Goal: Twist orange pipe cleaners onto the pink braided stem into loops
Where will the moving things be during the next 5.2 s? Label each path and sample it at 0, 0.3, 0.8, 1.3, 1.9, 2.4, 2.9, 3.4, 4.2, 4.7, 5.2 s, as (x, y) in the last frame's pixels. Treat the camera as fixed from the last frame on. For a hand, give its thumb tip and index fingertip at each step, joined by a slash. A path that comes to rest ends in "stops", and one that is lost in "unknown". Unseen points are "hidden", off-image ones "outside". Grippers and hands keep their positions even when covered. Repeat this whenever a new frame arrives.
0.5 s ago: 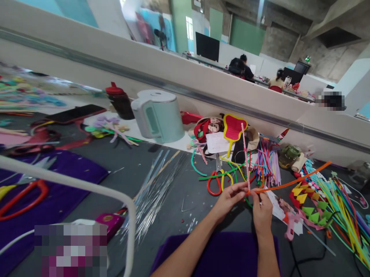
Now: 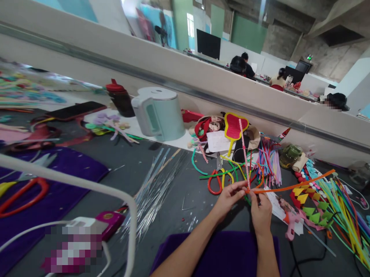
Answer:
pink braided pipe cleaner stem: (246, 160) (245, 157) (240, 156) (237, 162) (218, 166) (210, 179) (206, 201) (231, 231) (229, 235) (230, 239) (233, 225)
long orange pipe cleaner: (293, 187) (300, 198) (295, 195) (297, 198) (299, 201) (298, 200) (287, 191) (285, 186) (287, 178) stops
left hand: (246, 192)/(248, 182) (246, 192)/(248, 182) (247, 194)/(250, 184) (248, 194)/(249, 188) (247, 195)/(248, 188) (252, 208)/(256, 196) (242, 193)/(247, 184) (253, 200)/(250, 196) (249, 200)/(248, 195) stops
right hand: (252, 193)/(250, 193) (252, 193)/(249, 193) (252, 192)/(252, 193) (253, 193)/(253, 193) (259, 190)/(259, 192) (258, 191)/(259, 192) (260, 191)/(262, 191) (256, 192)/(256, 191) stops

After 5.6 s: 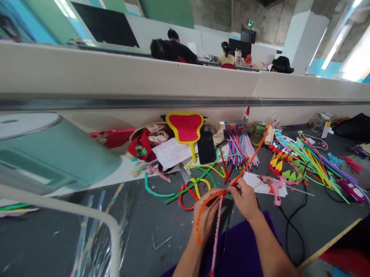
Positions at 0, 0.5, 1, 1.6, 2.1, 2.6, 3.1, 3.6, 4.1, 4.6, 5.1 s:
pink braided pipe cleaner stem: (217, 233) (215, 242) (214, 243) (209, 244) (210, 247) (210, 246) (211, 242) stops
long orange pipe cleaner: (254, 156) (251, 159) (238, 160) (236, 161) (241, 163) (273, 212) (238, 234) (229, 235) (261, 176) (240, 173) (239, 170)
left hand: (224, 197)/(224, 193) (223, 197)/(225, 194) (222, 198)/(224, 197) (219, 199)/(221, 200) (219, 194)/(222, 200) (216, 194)/(218, 199) (216, 192)/(219, 198) (213, 193)/(217, 196) (213, 196)/(217, 198) (218, 198)/(221, 202) (217, 194)/(220, 196)
right hand: (229, 188)/(229, 188) (229, 189)/(228, 191) (228, 190)/(231, 194) (227, 193)/(230, 199) (224, 198)/(220, 200) (223, 200)/(217, 202) (223, 201)/(215, 201) (222, 202)/(214, 201) (224, 196)/(221, 198) (224, 194)/(225, 197) (224, 196)/(221, 195)

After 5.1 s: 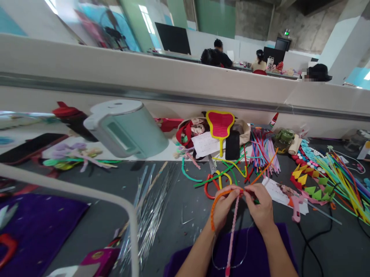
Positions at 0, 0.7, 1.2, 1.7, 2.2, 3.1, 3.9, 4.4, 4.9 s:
pink braided pipe cleaner stem: (232, 232) (232, 233) (232, 234) (232, 235) (230, 235) (230, 237) (231, 238) stops
long orange pipe cleaner: (263, 172) (256, 170) (279, 165) (262, 172) (266, 177) (275, 185) (279, 185) (278, 186) (281, 191)
left hand: (241, 190)/(242, 192) (242, 191)/(243, 198) (241, 191)/(243, 192) (241, 190)/(243, 192) (241, 191)/(243, 195) (242, 194)/(243, 197) (243, 198)/(244, 198) (242, 198)/(241, 200) (244, 196)/(244, 198)

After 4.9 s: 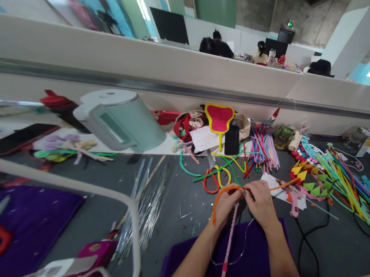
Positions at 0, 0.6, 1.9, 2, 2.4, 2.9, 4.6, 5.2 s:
pink braided pipe cleaner stem: (231, 235) (230, 235) (221, 238) (220, 238) (220, 227) (224, 220) (216, 209) (223, 202)
long orange pipe cleaner: (280, 187) (280, 190) (277, 189) (276, 191) (240, 188) (240, 188) hidden (271, 184)
left hand: (243, 192)/(243, 194) (243, 188)/(241, 195) (239, 183)/(240, 192) (240, 184)/(240, 193) (236, 181)/(239, 187) (236, 184)/(238, 190) (220, 178)/(222, 184) (224, 178)/(225, 178)

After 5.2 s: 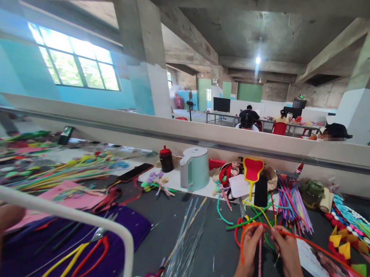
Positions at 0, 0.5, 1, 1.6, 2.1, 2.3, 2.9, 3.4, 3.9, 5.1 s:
pink braided pipe cleaner stem: (260, 255) (267, 256) (268, 260) outside outside outside outside outside outside outside
long orange pipe cleaner: (309, 242) (309, 225) (320, 246) (326, 256) outside outside outside outside outside outside
left hand: (261, 225)/(261, 228) (260, 228)/(261, 233) (268, 235)/(264, 239) (271, 235)/(269, 237) (270, 235)/(268, 236) (270, 235)/(268, 235) (269, 236)/(269, 237) (268, 235)/(268, 237) (269, 236)/(271, 235) (269, 238)/(274, 236)
right hand: (272, 229)/(271, 232) (272, 227)/(274, 234) (273, 233)/(273, 239) (275, 236)/(275, 234) (278, 237)/(274, 238) (277, 237)/(272, 239) (277, 237)/(271, 234) (276, 237)/(271, 236) stops

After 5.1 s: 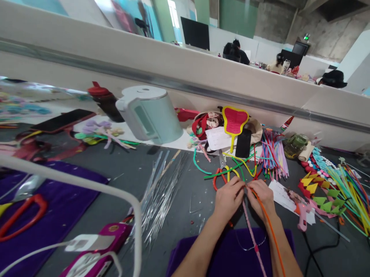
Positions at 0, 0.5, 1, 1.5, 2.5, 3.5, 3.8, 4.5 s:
pink braided pipe cleaner stem: (252, 235) (255, 236) (257, 242) (260, 241) (259, 238) (252, 228) (242, 211) (252, 228)
long orange pipe cleaner: (270, 227) (289, 223) (271, 158) (259, 168) (264, 181) (266, 182) (260, 182) (252, 194)
left hand: (243, 189)/(249, 187) (244, 189)/(246, 188) (248, 190)/(249, 191) (250, 191)/(250, 195) (247, 191)/(248, 192) (234, 181)/(236, 181) (235, 181)/(237, 182) (234, 182)/(239, 183)
right hand: (250, 188)/(245, 189) (251, 187)/(248, 189) (252, 187)/(252, 192) (267, 180)/(262, 179) (261, 182)/(267, 177) (273, 183)/(283, 177) (246, 188)/(244, 182) (248, 197)/(242, 188)

